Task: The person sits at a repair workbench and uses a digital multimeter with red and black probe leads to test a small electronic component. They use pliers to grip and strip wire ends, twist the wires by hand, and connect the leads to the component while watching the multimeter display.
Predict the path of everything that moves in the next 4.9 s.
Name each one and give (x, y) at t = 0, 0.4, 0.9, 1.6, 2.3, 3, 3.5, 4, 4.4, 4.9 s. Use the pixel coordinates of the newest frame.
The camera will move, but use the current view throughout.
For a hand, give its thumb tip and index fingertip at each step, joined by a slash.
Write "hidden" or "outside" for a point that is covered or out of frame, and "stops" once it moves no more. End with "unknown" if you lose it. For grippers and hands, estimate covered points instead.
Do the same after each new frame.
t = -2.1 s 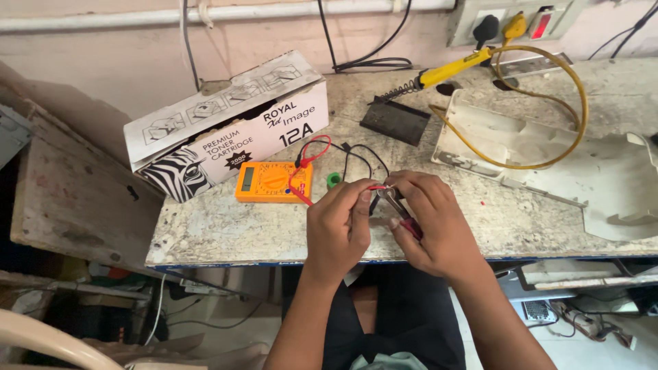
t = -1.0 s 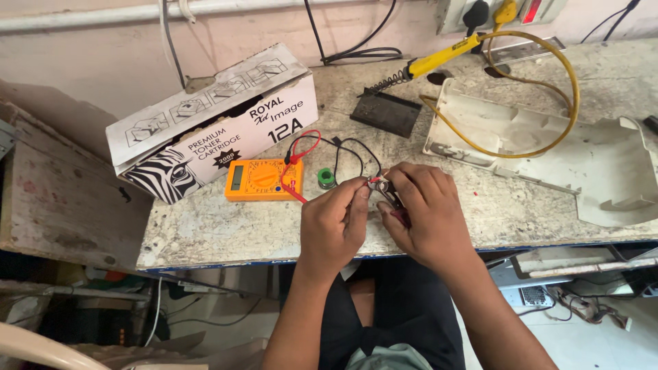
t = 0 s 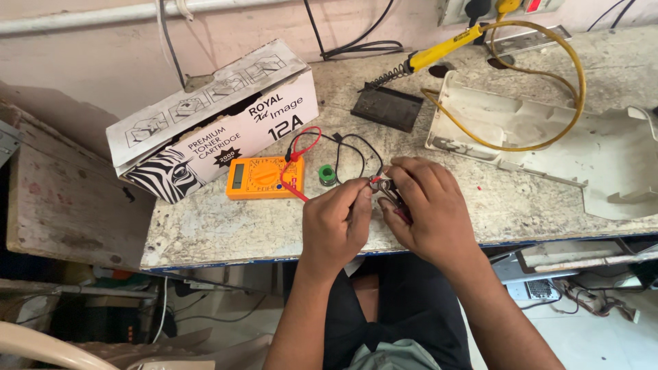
maroon-handled pliers: (398, 203) (397, 205) (397, 204) (406, 209) (407, 205) (406, 202) (405, 204) (414, 216) (414, 212) (415, 209)
red multimeter probe lead: (371, 182) (371, 184) (372, 183) (372, 195) (374, 192) (379, 185) (379, 182) (378, 204) (380, 200) (379, 198)
left hand: (368, 190)/(370, 182) (368, 189)/(368, 187) (367, 187)/(365, 186) (388, 200)/(357, 213) (382, 198)/(353, 215) (383, 191)/(377, 185) (374, 188)/(373, 181) (396, 210)/(363, 223) (395, 205)/(363, 219) (396, 202)/(366, 219)
right hand: (386, 204)/(392, 170) (385, 205)/(389, 175) (381, 206)/(392, 173) (391, 213)/(392, 181) (395, 209)/(398, 175) (393, 207)/(398, 170) (392, 208)/(398, 178) (401, 224)/(390, 200) (401, 221)/(389, 201) (401, 218)/(390, 198)

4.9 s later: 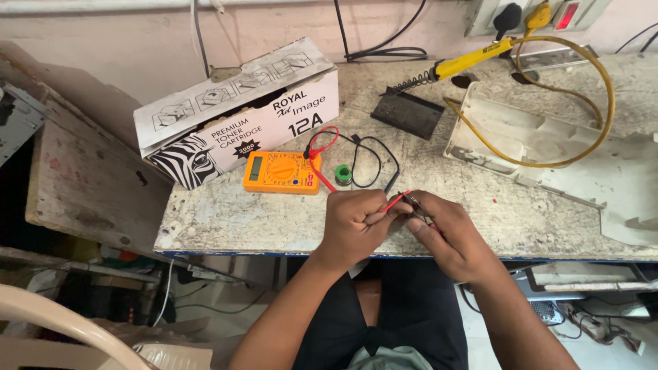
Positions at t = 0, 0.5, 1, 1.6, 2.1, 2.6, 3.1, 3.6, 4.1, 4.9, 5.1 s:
maroon-handled pliers: (426, 216) (421, 217) (422, 216) (421, 217) (421, 216) (417, 221) (420, 219) (421, 221) (423, 217) (413, 192) (466, 186)
red multimeter probe lead: (392, 202) (401, 193) (399, 195) (397, 194) (396, 196) (393, 200) (394, 198) (393, 200) (395, 202) (392, 207) (397, 203)
left hand: (408, 207)/(376, 222) (399, 201)/(399, 196) (394, 201)/(392, 203) (392, 203)/(389, 203) (392, 202)/(389, 205) (390, 203)/(373, 218) (390, 202)/(374, 218) (390, 202)/(373, 218) (394, 203)/(382, 218) (413, 213)/(377, 221) (397, 211)/(386, 219)
right hand: (411, 223)/(402, 203) (406, 221)/(409, 190) (409, 218)/(413, 182) (408, 217)/(412, 189) (406, 211)/(412, 187) (404, 218)/(408, 189) (403, 217)/(408, 188) (404, 216)/(411, 196) (409, 217)/(406, 190) (422, 214)/(404, 179) (443, 192)/(465, 174)

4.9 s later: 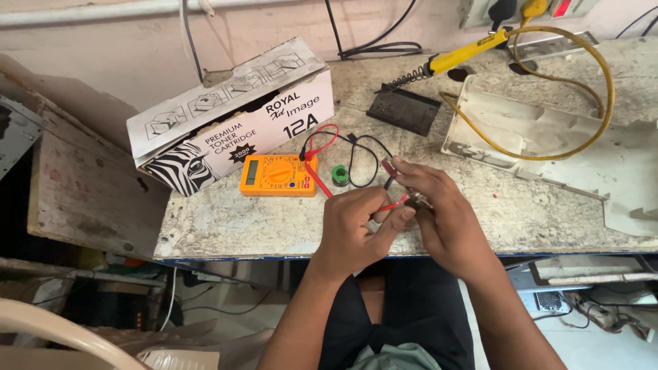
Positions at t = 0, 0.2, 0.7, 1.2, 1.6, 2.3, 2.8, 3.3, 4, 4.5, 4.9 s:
maroon-handled pliers: (411, 191) (465, 182) (462, 206) (465, 210) (494, 199) (514, 184) (594, 235) (537, 196) (549, 171) stops
red multimeter probe lead: (392, 206) (396, 202) (421, 207) (419, 209) (413, 208) (402, 185) (394, 185) (377, 179) (356, 186) (356, 174) (360, 187)
left hand: (412, 211)/(376, 221) (396, 210)/(385, 218) (411, 216)/(408, 214) (411, 219)/(407, 217) (411, 215)/(408, 216) (405, 191)/(402, 185) (393, 187)/(393, 177) (392, 178)/(387, 165) (347, 185)/(346, 173) (345, 178)/(336, 168) (346, 176)/(338, 171)
right hand: (423, 211)/(402, 177) (443, 189)/(465, 169) (433, 210)/(459, 198) (434, 207)/(459, 200) (463, 192)/(497, 187) (490, 179)/(504, 170) (563, 210)/(565, 210) (505, 204)/(524, 172) (366, 179)/(352, 173) (373, 174)/(365, 172) (372, 181)/(358, 173)

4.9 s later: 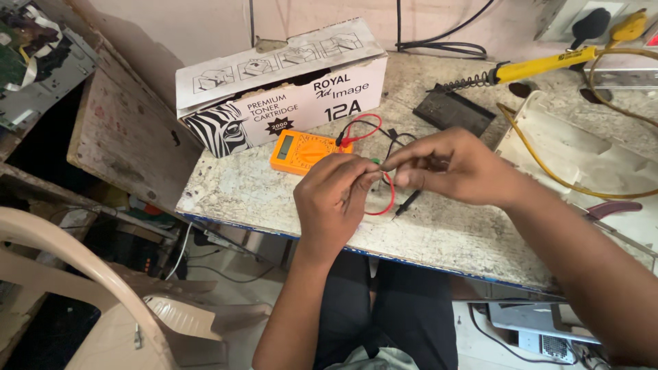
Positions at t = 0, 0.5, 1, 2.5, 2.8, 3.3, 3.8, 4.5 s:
left hand: (377, 170)/(371, 164) (374, 169)/(366, 171) (395, 186)/(371, 153) (383, 178)/(384, 170) (386, 179)/(375, 142) (377, 167)/(368, 166) (380, 175)/(374, 167) (373, 175)/(355, 131)

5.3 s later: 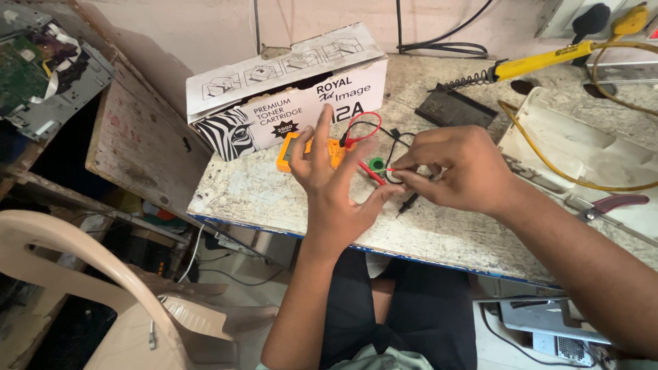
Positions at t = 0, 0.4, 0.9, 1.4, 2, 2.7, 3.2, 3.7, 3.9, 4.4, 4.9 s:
left hand: (398, 188)/(372, 153) (372, 171)/(369, 174) (386, 173)/(379, 168) (389, 177)/(382, 169) (392, 177)/(385, 156) (372, 172)/(358, 138) (383, 173)/(376, 167) (379, 168)/(364, 172) (374, 166)/(355, 140) (380, 175)/(377, 164) (371, 166)/(363, 170)

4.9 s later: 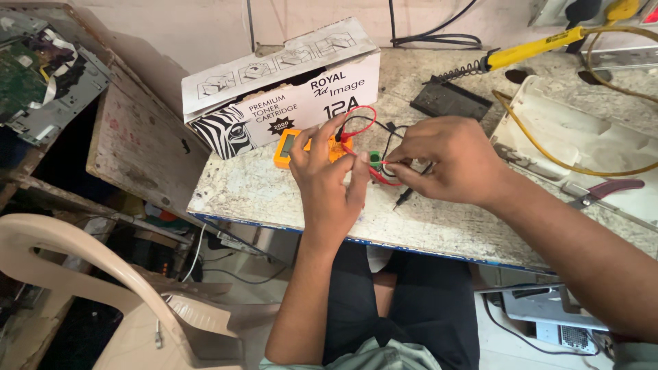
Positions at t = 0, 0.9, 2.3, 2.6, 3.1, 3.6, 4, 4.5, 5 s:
red multimeter probe lead: (386, 170) (386, 167) (392, 178) (381, 174) (386, 160) (386, 155) (380, 157) (387, 152) (390, 153)
left hand: (368, 160)/(360, 164) (374, 165)/(370, 158) (377, 170)/(371, 167) (372, 167)/(366, 170) (368, 175)/(370, 162) (369, 166)/(370, 155) (369, 161)/(365, 156) (356, 155)/(362, 148) (378, 160)/(376, 154)
right hand: (394, 171)/(396, 162) (395, 167)/(398, 159) (394, 164)/(390, 169) (387, 173)/(384, 169) (384, 171)/(384, 161) (383, 165)/(382, 158) (388, 161)/(380, 151) (390, 162)/(382, 149) (391, 164)/(387, 154)

